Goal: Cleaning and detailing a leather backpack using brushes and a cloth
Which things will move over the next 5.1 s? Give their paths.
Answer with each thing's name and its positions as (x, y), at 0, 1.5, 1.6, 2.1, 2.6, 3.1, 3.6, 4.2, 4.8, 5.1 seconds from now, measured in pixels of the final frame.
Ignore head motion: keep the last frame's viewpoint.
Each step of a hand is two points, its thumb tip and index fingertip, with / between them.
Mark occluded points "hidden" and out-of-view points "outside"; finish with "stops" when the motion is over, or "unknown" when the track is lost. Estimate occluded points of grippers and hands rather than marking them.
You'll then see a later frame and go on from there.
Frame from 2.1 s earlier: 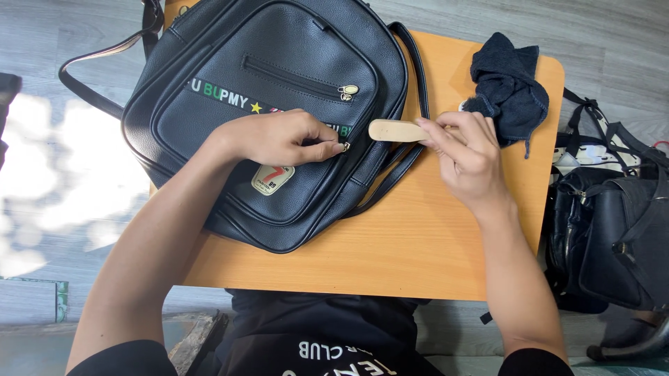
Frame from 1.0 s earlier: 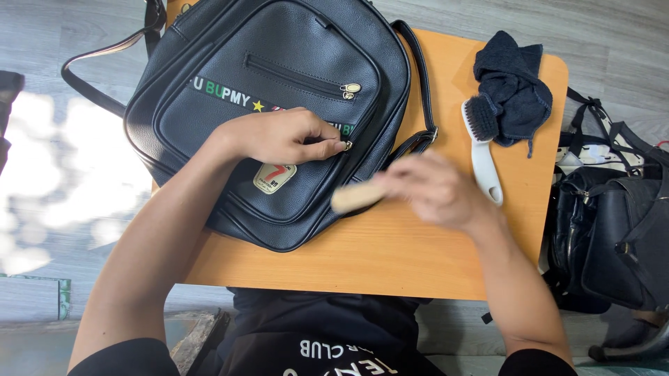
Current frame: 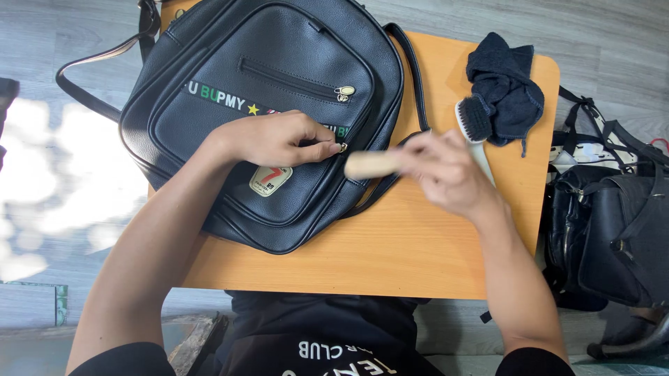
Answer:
small wooden brush: (385, 163) (404, 137) (396, 158) (384, 175) (466, 172) (443, 167) stops
dark navy cloth: (505, 90) (505, 90) (505, 90) (505, 90) (505, 90) (505, 90) (510, 80) (480, 136) (369, 158) (356, 180)
right hand: (406, 162)/(389, 157) (430, 150)/(415, 144) (423, 162)/(406, 160) (409, 174)/(388, 176) (467, 191)/(471, 168) (481, 168)/(495, 189) (528, 66)/(527, 48) (503, 105)/(497, 76) (377, 161)/(364, 138) (363, 185)/(347, 164)

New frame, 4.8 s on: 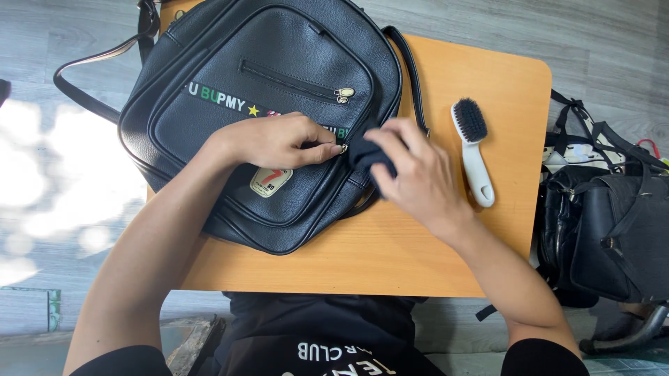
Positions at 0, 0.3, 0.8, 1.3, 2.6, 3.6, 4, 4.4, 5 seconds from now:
black leather backpack: (262, 117) (263, 118) (262, 117) (262, 118) (263, 117) (266, 114) (265, 114) (266, 118) (280, 160)
dark navy cloth: (371, 159) (358, 181) (361, 167) (377, 141) (489, 128) (514, 84) stops
left hand: (340, 150)/(312, 160) (341, 151)/(313, 162) (340, 150)/(312, 161) (340, 151)/(312, 162) (341, 154)/(312, 158) (347, 156)/(319, 162) (362, 154)/(333, 148) (356, 153)/(334, 153) (352, 228)/(325, 213)
right hand: (379, 162)/(366, 139) (365, 185)/(350, 165) (373, 171)/(358, 154) (379, 150)/(368, 137) (506, 114)/(536, 75) (476, 118)/(495, 157) (494, 112)/(504, 147) (494, 111)/(500, 147) (488, 108)/(497, 144)

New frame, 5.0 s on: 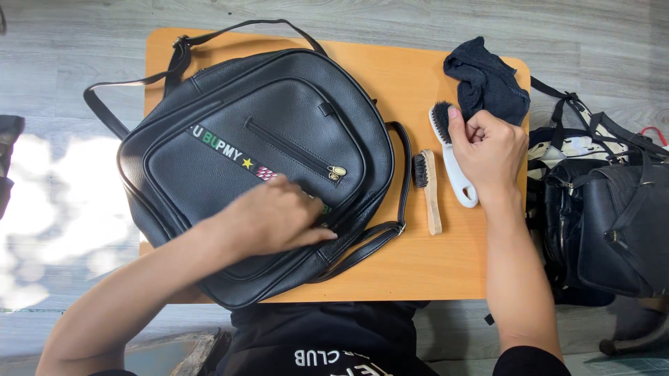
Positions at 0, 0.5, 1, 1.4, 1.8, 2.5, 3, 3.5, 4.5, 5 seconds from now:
black leather backpack: (256, 172) (261, 172) (253, 144) (265, 124) (262, 124) (258, 125) stops
small wooden brush: (430, 191) (430, 191) (430, 191) (430, 191) (430, 191) (430, 153) (379, 178) (372, 192) (391, 154) (360, 189)
left hand: (329, 233)/(305, 220) (208, 131)/(153, 113) (208, 90)/(155, 58) (232, 63)/(201, 14) (346, 189)/(322, 174) (345, 179)/(322, 172) (340, 173)/(322, 174) (338, 170)/(320, 173) stops
right hand: (455, 108)/(469, 142) (448, 111)/(460, 125) (449, 109)/(464, 124) (461, 108)/(477, 127) (450, 123)/(465, 159) (432, 170)/(448, 182) (385, 188)/(376, 173) (377, 196)/(368, 190) (407, 155)/(391, 154) (376, 181)/(362, 187)

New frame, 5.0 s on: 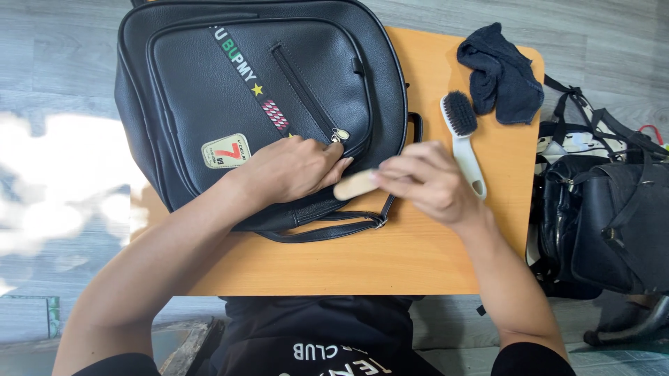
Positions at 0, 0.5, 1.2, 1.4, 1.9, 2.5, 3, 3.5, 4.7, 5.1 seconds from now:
small wooden brush: (370, 182) (385, 164) (385, 169) (398, 164) (415, 136) (413, 146) (385, 184) (422, 128) (426, 128) (398, 166)
right hand: (390, 174)/(374, 180) (405, 160)/(394, 164) (400, 165)/(390, 168) (421, 163)/(403, 168) (439, 139)/(422, 137) (442, 150)/(419, 150) (411, 174)/(390, 184) (439, 137)/(424, 132) (446, 137)/(429, 136) (427, 166)/(406, 172)

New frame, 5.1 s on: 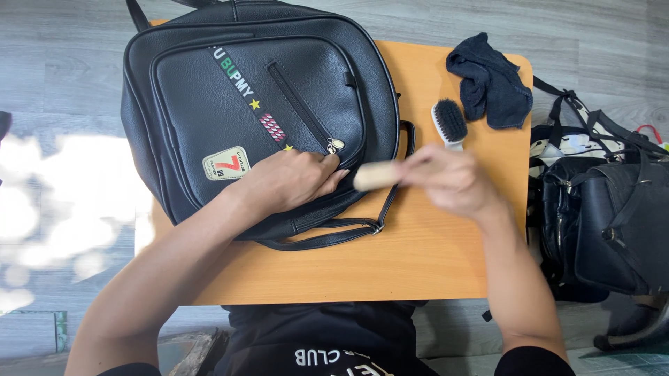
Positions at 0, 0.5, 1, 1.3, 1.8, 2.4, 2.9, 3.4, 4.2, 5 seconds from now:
black leather backpack: (259, 120) (259, 121) (259, 119) (257, 124) (242, 130) stops
small wooden brush: (391, 173) (407, 146) (382, 190) (447, 121) (393, 158) (358, 207) (384, 160) (348, 213) (344, 199) (366, 167)
left hand: (340, 173)/(324, 175) (341, 173)/(323, 177) (341, 173)/(323, 175) (335, 183)/(318, 181) (340, 189)/(316, 185) (330, 174)/(311, 187) (331, 176)/(313, 189) (332, 176)/(314, 188) (329, 176)/(315, 189) (326, 172)/(312, 188)
right hand: (418, 172)/(398, 179) (436, 152)/(415, 152) (411, 183)/(383, 193) (451, 132)/(457, 114) (403, 162)/(392, 141) (378, 198)/(353, 205) (401, 163)/(383, 159) (375, 204)/(346, 211) (362, 195)/(346, 201) (377, 158)/(372, 164)

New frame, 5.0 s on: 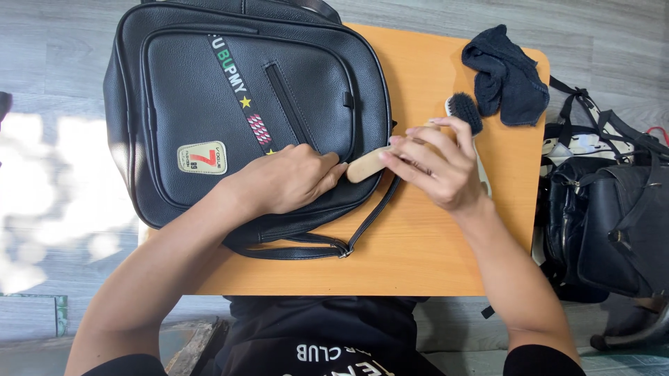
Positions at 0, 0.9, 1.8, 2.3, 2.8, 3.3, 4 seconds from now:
black leather backpack: (248, 118) (248, 118) (247, 119) (277, 117) (285, 124) (278, 120) (267, 115)
small wooden brush: (378, 161) (371, 191) (418, 127) (442, 140) (427, 167) (376, 205) (377, 189)
left hand: (338, 165)/(322, 181) (345, 168)/(323, 179) (355, 153)/(336, 167) (369, 143)/(345, 161) (366, 169)/(342, 182) (361, 161)/(330, 177) (354, 153)/(324, 170)
right hand: (391, 152)/(385, 158) (400, 179)/(375, 191) (434, 133)/(425, 123) (445, 149)/(449, 111) (427, 181)/(423, 132) (382, 209)/(374, 200) (393, 190)/(376, 187)

